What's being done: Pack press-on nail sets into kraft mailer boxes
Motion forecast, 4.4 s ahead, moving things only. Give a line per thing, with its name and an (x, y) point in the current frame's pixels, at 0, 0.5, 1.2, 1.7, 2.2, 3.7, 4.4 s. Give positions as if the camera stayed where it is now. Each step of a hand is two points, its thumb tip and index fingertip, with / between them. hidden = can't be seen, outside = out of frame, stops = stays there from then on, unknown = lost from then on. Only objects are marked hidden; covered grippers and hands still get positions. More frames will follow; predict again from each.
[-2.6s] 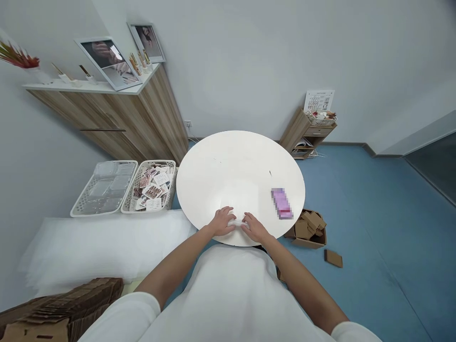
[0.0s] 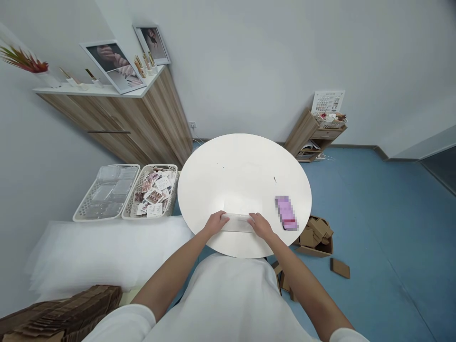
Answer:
nail set in white foam wrap: (239, 222) (245, 221) (244, 222) (238, 217) (239, 217) (239, 215) (244, 212)
left hand: (228, 219)/(227, 217) (230, 224)/(231, 215) (238, 239)/(244, 225) (238, 238)/(243, 224) (241, 242)/(246, 230) (233, 219)/(231, 220) (242, 224)/(240, 215)
right hand: (250, 221)/(249, 216) (265, 230)/(270, 219) (256, 220)/(264, 215) (246, 218)/(246, 214) (252, 220)/(249, 212) (246, 229)/(243, 218) (246, 223)/(244, 215)

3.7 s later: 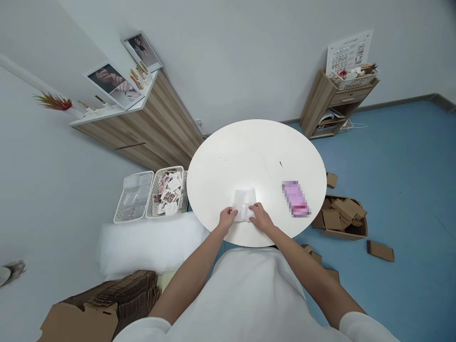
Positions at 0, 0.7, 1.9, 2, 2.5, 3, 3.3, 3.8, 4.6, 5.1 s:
nail set in white foam wrap: (244, 206) (249, 203) (248, 203) (247, 202) (247, 208) (248, 205) (248, 206) (249, 206) (220, 199) (196, 189)
left hand: (238, 211)/(237, 212) (247, 215)/(245, 206) (246, 224)/(249, 212) (245, 223)/(249, 211) (243, 215)/(246, 213) (242, 212)/(239, 204) (238, 213)/(235, 208) (242, 207)/(240, 203) (215, 206)/(214, 200) (194, 200)/(191, 193)
right hand: (252, 220)/(249, 209) (251, 213)/(249, 206) (256, 222)/(247, 213) (255, 220)/(246, 212) (253, 217)/(251, 216) (255, 202)/(256, 196) (265, 215)/(265, 208) (259, 210)/(257, 204) (225, 207)/(228, 197) (200, 197)/(202, 189)

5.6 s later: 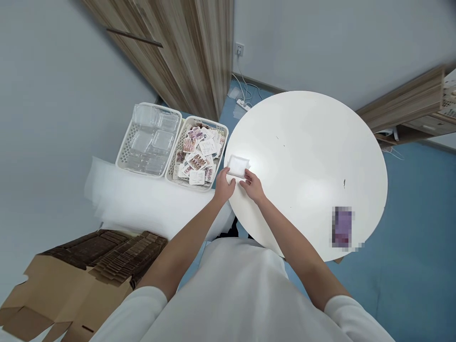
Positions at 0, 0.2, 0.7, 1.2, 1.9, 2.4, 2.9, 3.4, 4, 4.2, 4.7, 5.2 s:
kraft cardboard mailer box: (61, 302) (61, 302) (61, 302) (61, 302) (61, 302) (61, 302) (73, 308) (69, 305) (62, 314) (62, 319) (97, 293) (277, 235)
left hand: (234, 179)/(230, 168) (234, 179)/(230, 168) (233, 184)/(227, 170) (240, 199)/(237, 186) (170, 305)/(161, 292) (116, 334)/(112, 323) (112, 330)/(115, 317) (92, 340)/(110, 323) outside outside outside (243, 263)/(239, 248)
right hand: (241, 182)/(245, 169) (242, 182)/(246, 170) (251, 186)/(254, 178) (274, 208)/(270, 207) (211, 251)/(209, 241) (137, 302)/(130, 291) (118, 311)/(114, 297) (128, 308)/(126, 308) (87, 309)/(98, 282) (81, 318)/(80, 295) (150, 310)/(144, 280) (325, 263)/(320, 243)

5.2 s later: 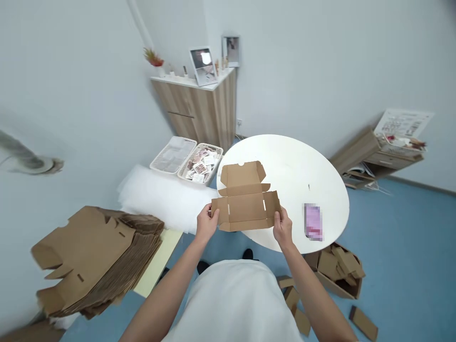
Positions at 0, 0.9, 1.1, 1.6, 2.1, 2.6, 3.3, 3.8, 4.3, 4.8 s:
kraft cardboard mailer box: (244, 199) (270, 203) (270, 203) (269, 205) (266, 203) (266, 203) (266, 202) (263, 202) stops
left hand: (219, 211)/(217, 206) (251, 201)/(250, 196) (250, 202)/(247, 194) (255, 222)/(259, 217) (252, 219)/(256, 221) (255, 219)/(261, 202) (254, 222)/(263, 199) (251, 223)/(247, 197) (241, 211)/(239, 203) (251, 210)/(248, 205)
right hand: (276, 213)/(275, 204) (292, 225)/(292, 218) (290, 226)/(294, 218) (287, 207)/(288, 199) (282, 203)/(281, 196) (285, 214)/(279, 204) (276, 216)/(279, 202) (267, 227)/(268, 201) stops

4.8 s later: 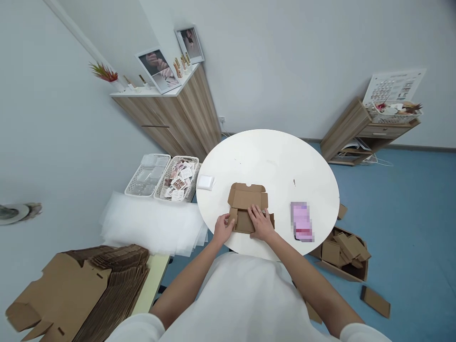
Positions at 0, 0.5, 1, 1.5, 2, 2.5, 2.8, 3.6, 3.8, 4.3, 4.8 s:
kraft cardboard mailer box: (247, 208) (245, 209) (245, 209) (244, 207) (247, 207) (249, 206) (250, 206) (257, 204) (257, 203) stops
left hand: (233, 221)/(229, 216) (229, 219)/(229, 219) (233, 228)/(227, 209) (234, 236)/(233, 207) (237, 234)/(235, 205) (241, 235)/(238, 206) (241, 236)/(239, 206) (246, 229)/(240, 213) (246, 229)/(237, 214) (211, 208)/(206, 201) (204, 184)/(200, 178)

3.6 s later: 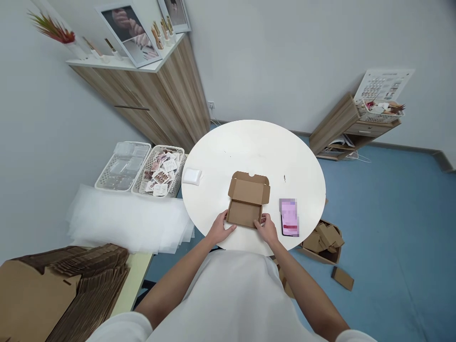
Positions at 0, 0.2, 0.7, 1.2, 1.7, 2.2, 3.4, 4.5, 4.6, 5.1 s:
nail set in white foam wrap: (192, 176) (192, 176) (192, 176) (192, 176) (193, 180) (229, 199) (244, 215) (241, 211) stops
left hand: (235, 226)/(228, 210) (234, 226)/(225, 210) (198, 205)/(192, 197) (190, 178)/(186, 172) (190, 185)/(190, 177) (223, 205)/(220, 195) (240, 220)/(240, 210) (227, 189)/(228, 186) (228, 189)/(229, 184) (228, 198)/(226, 185)
right hand: (256, 221)/(260, 217) (257, 221)/(263, 214) (234, 210)/(234, 201) (196, 181)/(203, 178) (198, 185)/(201, 177) (235, 208)/(239, 194) (246, 224)/(248, 212) (268, 193)/(266, 190) (268, 192)/(266, 190) (265, 203)/(265, 196)

